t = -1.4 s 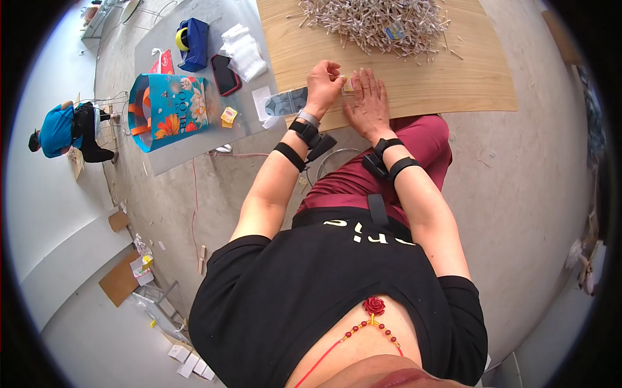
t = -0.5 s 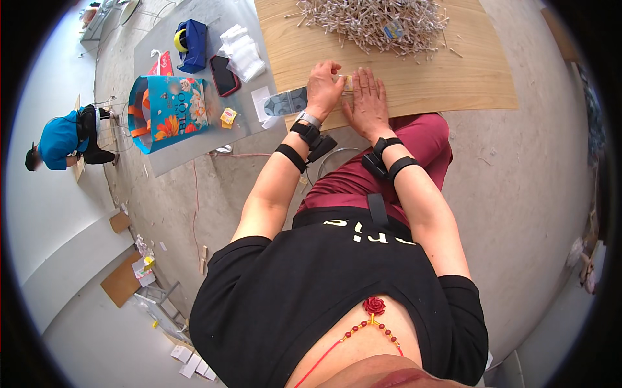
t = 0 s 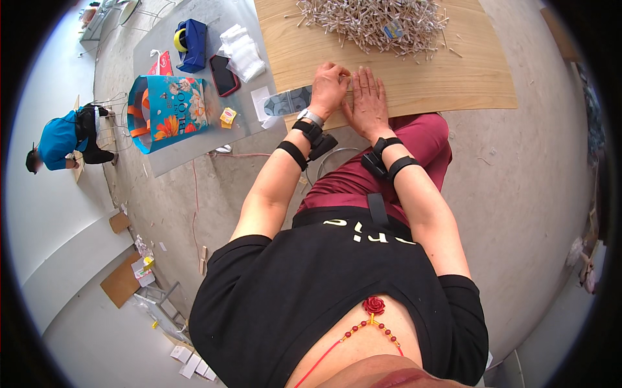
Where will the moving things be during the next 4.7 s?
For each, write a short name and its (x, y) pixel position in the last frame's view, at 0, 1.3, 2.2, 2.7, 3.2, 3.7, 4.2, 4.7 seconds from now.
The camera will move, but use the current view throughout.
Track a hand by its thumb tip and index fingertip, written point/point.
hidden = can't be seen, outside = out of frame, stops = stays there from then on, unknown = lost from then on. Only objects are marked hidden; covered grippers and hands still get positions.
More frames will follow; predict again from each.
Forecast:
bundle of cotton swabs with yellow label: (350, 84) (349, 83) (349, 84) (345, 83) (341, 82) (334, 93) (331, 92) (342, 85)
left hand: (347, 78)/(346, 73) (336, 81)/(336, 70) (319, 110)/(316, 88) (293, 125)/(284, 105) (320, 173)/(324, 178) (327, 180)/(332, 188) (289, 188)/(292, 196) (290, 157)/(293, 157)

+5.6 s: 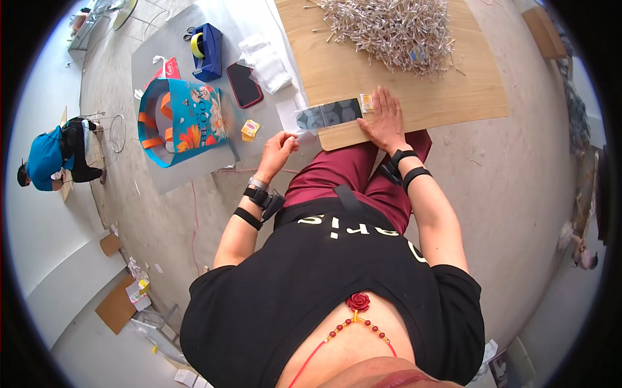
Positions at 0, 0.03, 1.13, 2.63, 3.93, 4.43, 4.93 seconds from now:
bundle of cotton swabs with yellow label: (367, 103) (367, 102) (368, 100) hidden (336, 109) (337, 111) (329, 112)
left hand: (292, 137)/(296, 138) (292, 136)/(296, 137) (294, 127)/(295, 129) (305, 130)/(306, 129) (329, 116)/(320, 113) stops

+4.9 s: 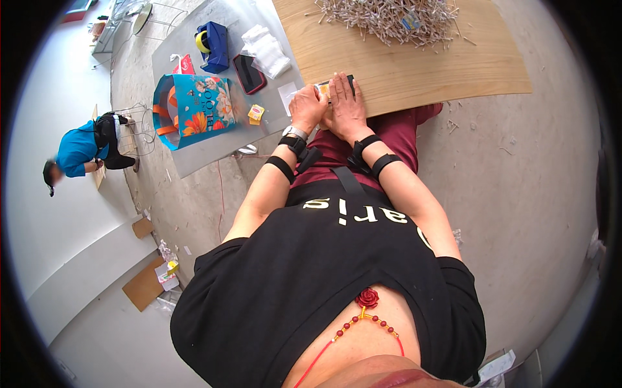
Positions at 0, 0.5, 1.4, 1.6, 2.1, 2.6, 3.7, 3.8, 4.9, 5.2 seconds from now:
left hand: (322, 94)/(315, 96) (324, 92)/(315, 95) (319, 91)/(309, 89) (302, 92)/(276, 88) (301, 94)/(314, 89) (301, 92)/(312, 81) stops

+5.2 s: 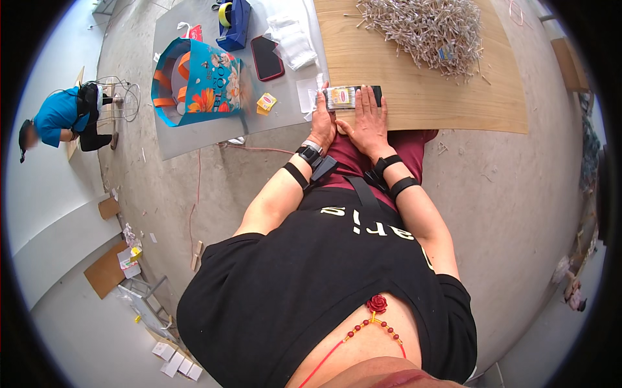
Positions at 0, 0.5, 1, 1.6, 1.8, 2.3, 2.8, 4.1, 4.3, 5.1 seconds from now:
left hand: (318, 92)/(329, 82) (336, 100)/(332, 92) (331, 97)/(325, 90) (326, 97)/(325, 94) (297, 105)/(305, 109) (319, 127)/(319, 125) (308, 127)/(309, 128) (320, 106)/(322, 113) (323, 108)/(322, 111) (319, 112)/(323, 116)
right hand: (336, 122)/(359, 89) (336, 125)/(347, 93) stops

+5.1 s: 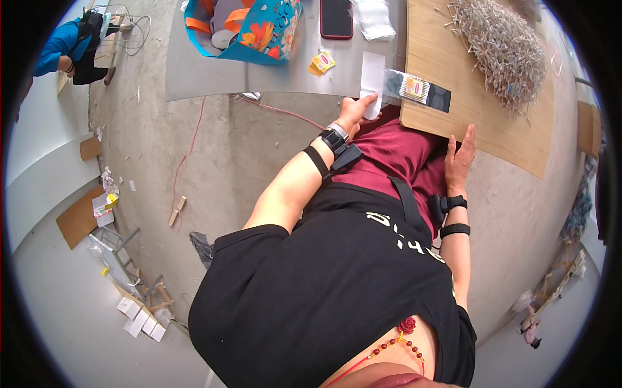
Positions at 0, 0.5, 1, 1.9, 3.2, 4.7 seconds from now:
left hand: (375, 95)/(374, 100) (374, 96)/(372, 102) (375, 91)/(373, 98) (376, 93)/(373, 97) (358, 80)/(366, 93) (357, 74)/(364, 95)

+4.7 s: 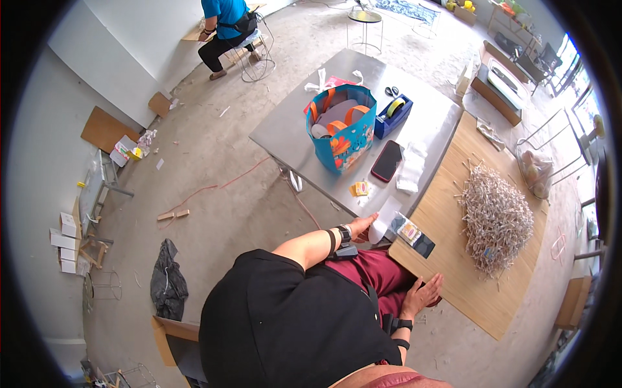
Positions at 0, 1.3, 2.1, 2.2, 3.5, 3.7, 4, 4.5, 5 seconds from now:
left hand: (378, 211)/(374, 230) (365, 222)/(372, 214) (363, 227)/(371, 218) (363, 227)/(371, 218) (363, 223)/(368, 217) (361, 221)/(367, 215) (365, 212)/(369, 208) (407, 216)/(409, 215) (396, 219)/(397, 200)

